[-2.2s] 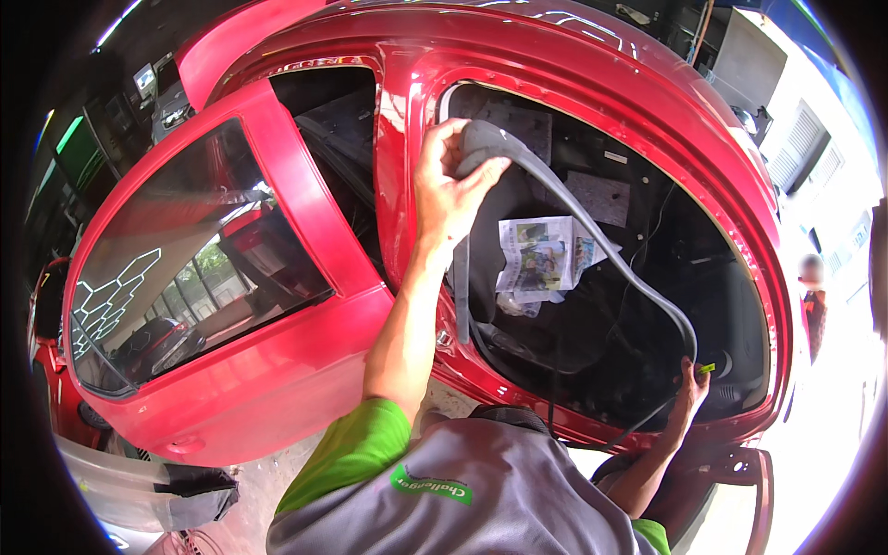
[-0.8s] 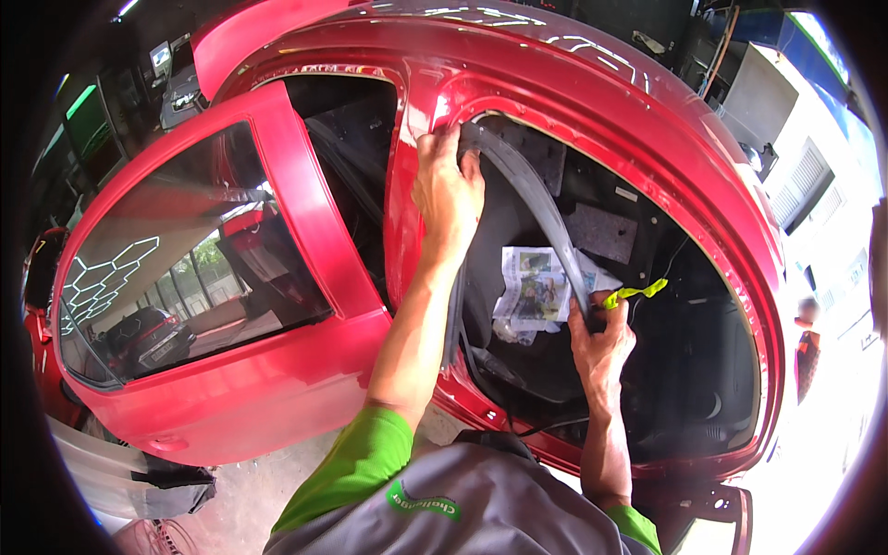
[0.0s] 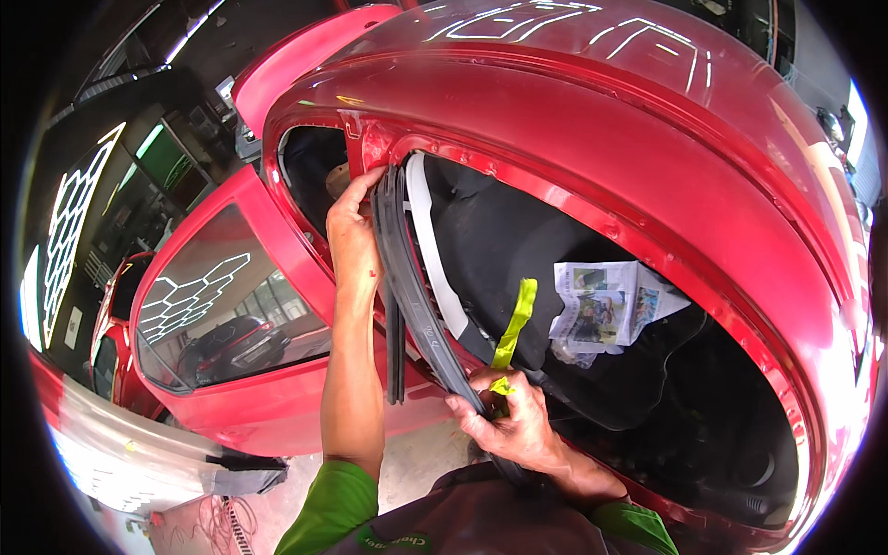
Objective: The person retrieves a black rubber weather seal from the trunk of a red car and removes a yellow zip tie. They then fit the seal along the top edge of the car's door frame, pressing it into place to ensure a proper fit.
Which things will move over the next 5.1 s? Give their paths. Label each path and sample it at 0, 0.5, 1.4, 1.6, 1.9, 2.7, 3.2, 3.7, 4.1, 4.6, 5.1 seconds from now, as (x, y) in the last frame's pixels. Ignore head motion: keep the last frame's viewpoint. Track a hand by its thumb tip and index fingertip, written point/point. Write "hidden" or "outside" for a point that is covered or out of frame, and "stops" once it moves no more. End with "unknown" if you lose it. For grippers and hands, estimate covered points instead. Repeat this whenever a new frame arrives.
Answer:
black rubber weather seal: (402, 264) (454, 221) (448, 187) (459, 175) (453, 180) (476, 159) (476, 157) (463, 163) (478, 170) (489, 161) (506, 174)
yellow plastic tie: (512, 333) (569, 288) (512, 199) (501, 191) (485, 179) (485, 169) (484, 168) (481, 240) (486, 248) (493, 243) (487, 250)
left hand: (378, 184)/(389, 170) (389, 183)/(378, 156) (399, 181)/(381, 153) (408, 179)/(388, 153) (416, 179)/(391, 152) (453, 226)/(440, 230) (458, 251)/(433, 250) (481, 283)/(455, 271) (487, 303)/(467, 294) (488, 305)/(465, 289) (488, 316)/(472, 305)
right hand: (455, 405)/(482, 382) (523, 335)/(545, 325) (437, 209)/(457, 190) (444, 189)/(459, 178) (443, 173)/(453, 164) (459, 175)/(477, 186) (459, 176)/(472, 193) (460, 189)/(464, 192) (479, 196)/(476, 181) (489, 201)/(493, 182) (484, 216)/(492, 194)

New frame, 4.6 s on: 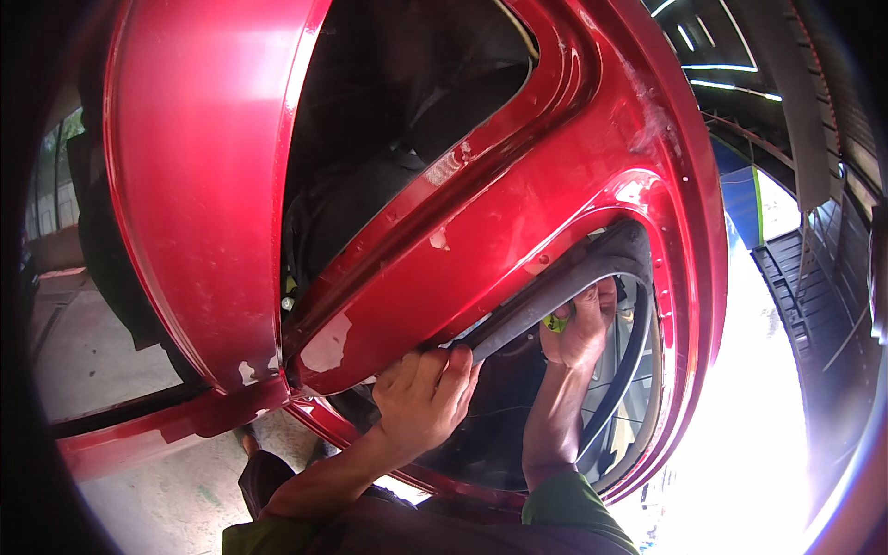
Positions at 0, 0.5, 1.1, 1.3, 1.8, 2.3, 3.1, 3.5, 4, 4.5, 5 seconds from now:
black rubber weather seal: (617, 253) (615, 272) (635, 352) (625, 382) (570, 372) (535, 433) (533, 441) (534, 421) (534, 478) (561, 489) (564, 482)
yellow plastic tie: (555, 322) (552, 331) (580, 291) (572, 313) (565, 316) (558, 352) (553, 372) (544, 371) (578, 402) (598, 433) (593, 452)
left hand: (471, 364)/(465, 348) (453, 371)/(464, 367) (451, 405)/(467, 410) (452, 411)/(463, 417) (492, 421)/(486, 398) (559, 458)/(562, 430) (543, 460)/(543, 437) (548, 463)/(539, 442) (544, 495)/(546, 448) (554, 520)/(588, 501) (560, 530)/(596, 538)
right hand: (584, 284)/(578, 254) (582, 302)/(566, 262) (608, 361)/(602, 330) (598, 384)/(591, 348) (563, 379)/(565, 333) (519, 394)/(527, 370) (522, 409)/(525, 387) (533, 395)/(522, 380) (531, 441)/(555, 427) (558, 466)/(567, 453) (543, 466)/(559, 473)

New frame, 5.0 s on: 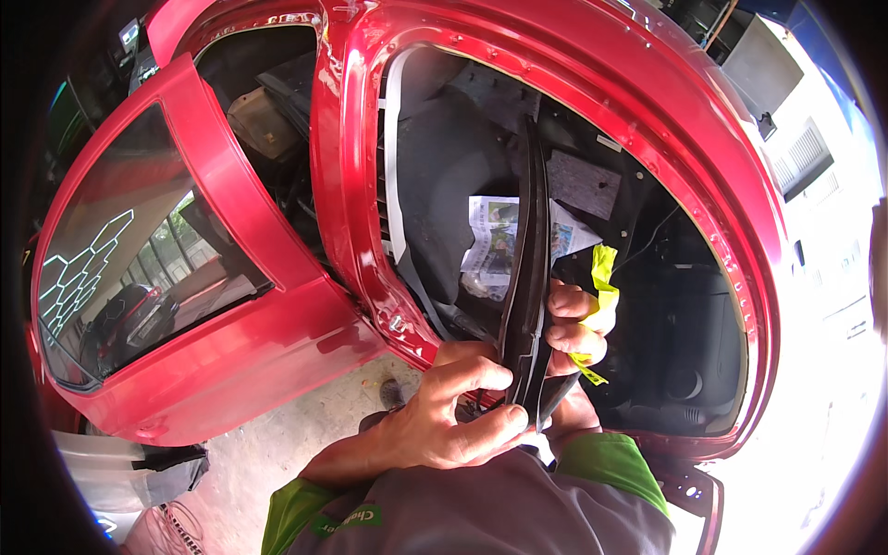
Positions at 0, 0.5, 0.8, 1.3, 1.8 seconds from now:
black rubber weather seal: (524, 333) (524, 335) (512, 330) (468, 254) (435, 234)
yellow plastic tie: (601, 308) (607, 323) (573, 294) (472, 285) (540, 329)
left hand: (529, 412)/(527, 416) (530, 416)/(523, 433) (529, 405)/(523, 374) (450, 258)/(448, 263) (423, 209)/(452, 192)
right hand: (521, 321)/(547, 333) (560, 348)/(556, 312) (500, 335)/(520, 303) (454, 284)/(439, 298) (533, 334)/(517, 321)

